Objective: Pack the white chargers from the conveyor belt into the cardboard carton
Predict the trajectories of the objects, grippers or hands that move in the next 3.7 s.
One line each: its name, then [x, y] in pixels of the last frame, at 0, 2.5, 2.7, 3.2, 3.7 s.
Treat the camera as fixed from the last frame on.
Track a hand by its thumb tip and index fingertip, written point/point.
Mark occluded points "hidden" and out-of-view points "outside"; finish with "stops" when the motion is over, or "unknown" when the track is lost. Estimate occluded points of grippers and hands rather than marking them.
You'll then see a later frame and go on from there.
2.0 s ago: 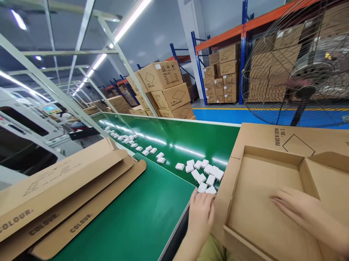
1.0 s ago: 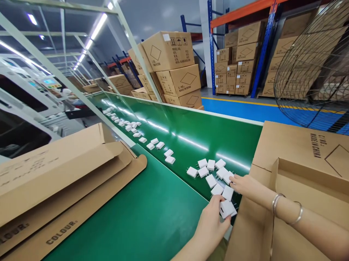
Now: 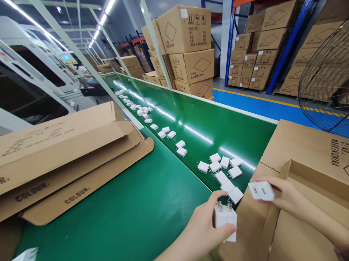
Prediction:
white chargers bunch: hidden [222, 190] [221, 186] [219, 178] [214, 182]
white chargers bunch: hidden [252, 175] [252, 175] [250, 167] [239, 172]
left hand: [236, 232]/[231, 199] outside [222, 201]/[230, 198] [213, 179]/[216, 174] [209, 181]/[206, 174]

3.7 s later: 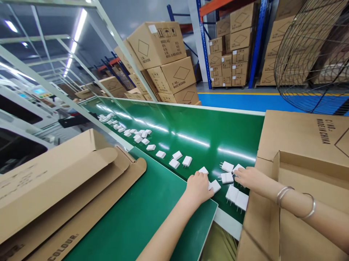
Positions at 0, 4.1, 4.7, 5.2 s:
white chargers bunch: hidden [212, 175] [214, 172] [215, 163]
white chargers bunch: hidden [251, 178] [238, 162] hidden
left hand: [210, 187]/[205, 180] [210, 191]/[212, 182] [213, 175]/[211, 171] [216, 170]/[214, 164]

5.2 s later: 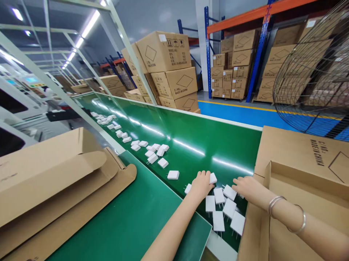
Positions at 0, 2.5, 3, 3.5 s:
white chargers bunch: hidden [220, 223] [217, 219] [218, 205]
left hand: [213, 186]/[211, 179] outside [212, 212]/[226, 210] [216, 211]/[213, 203]

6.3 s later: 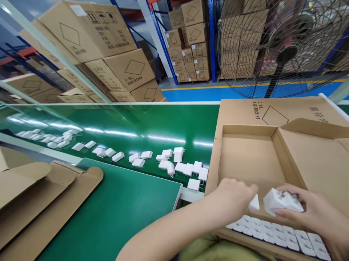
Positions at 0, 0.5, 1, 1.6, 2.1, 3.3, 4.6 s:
white chargers bunch: [254, 202] [250, 211] hidden hidden hidden hidden hidden
white chargers bunch: [282, 202] [263, 210] hidden hidden hidden hidden hidden
white chargers bunch: hidden hidden hidden [183, 167] [186, 167] hidden [254, 193]
left hand: [246, 211]/[249, 196] [257, 205]/[246, 205] [170, 173]/[178, 172] [180, 167]/[181, 167] [179, 175]/[192, 162] [203, 186]/[206, 180] [259, 194]/[247, 180]
right hand: [273, 207]/[272, 197] [261, 214]/[253, 206] [213, 174]/[213, 177] [193, 167]/[195, 160] [202, 167]/[198, 171] [190, 168]/[193, 164] unknown

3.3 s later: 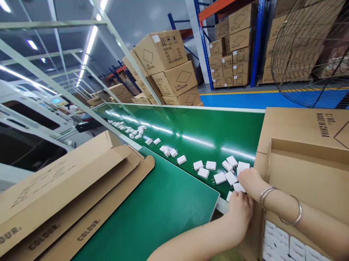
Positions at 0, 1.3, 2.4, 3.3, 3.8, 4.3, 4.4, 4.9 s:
white chargers bunch: hidden hidden [212, 176] [212, 176] [216, 173] [220, 171] [231, 179] [290, 232]
white chargers bunch: hidden hidden [249, 153] [240, 153] [225, 159] [244, 149] [262, 163] [335, 214]
left hand: [245, 207]/[247, 201] outside/[331, 231] outside unknown

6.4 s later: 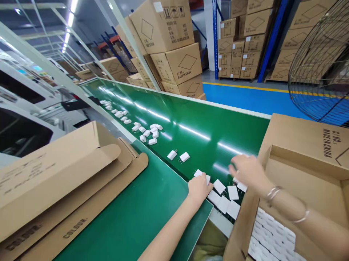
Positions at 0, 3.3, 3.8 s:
white charger: hidden [241, 197] [311, 248]
white charger: hidden [246, 166] outside
left hand: [207, 183]/[203, 181] [236, 198]/[241, 189] [298, 241]/[317, 238]

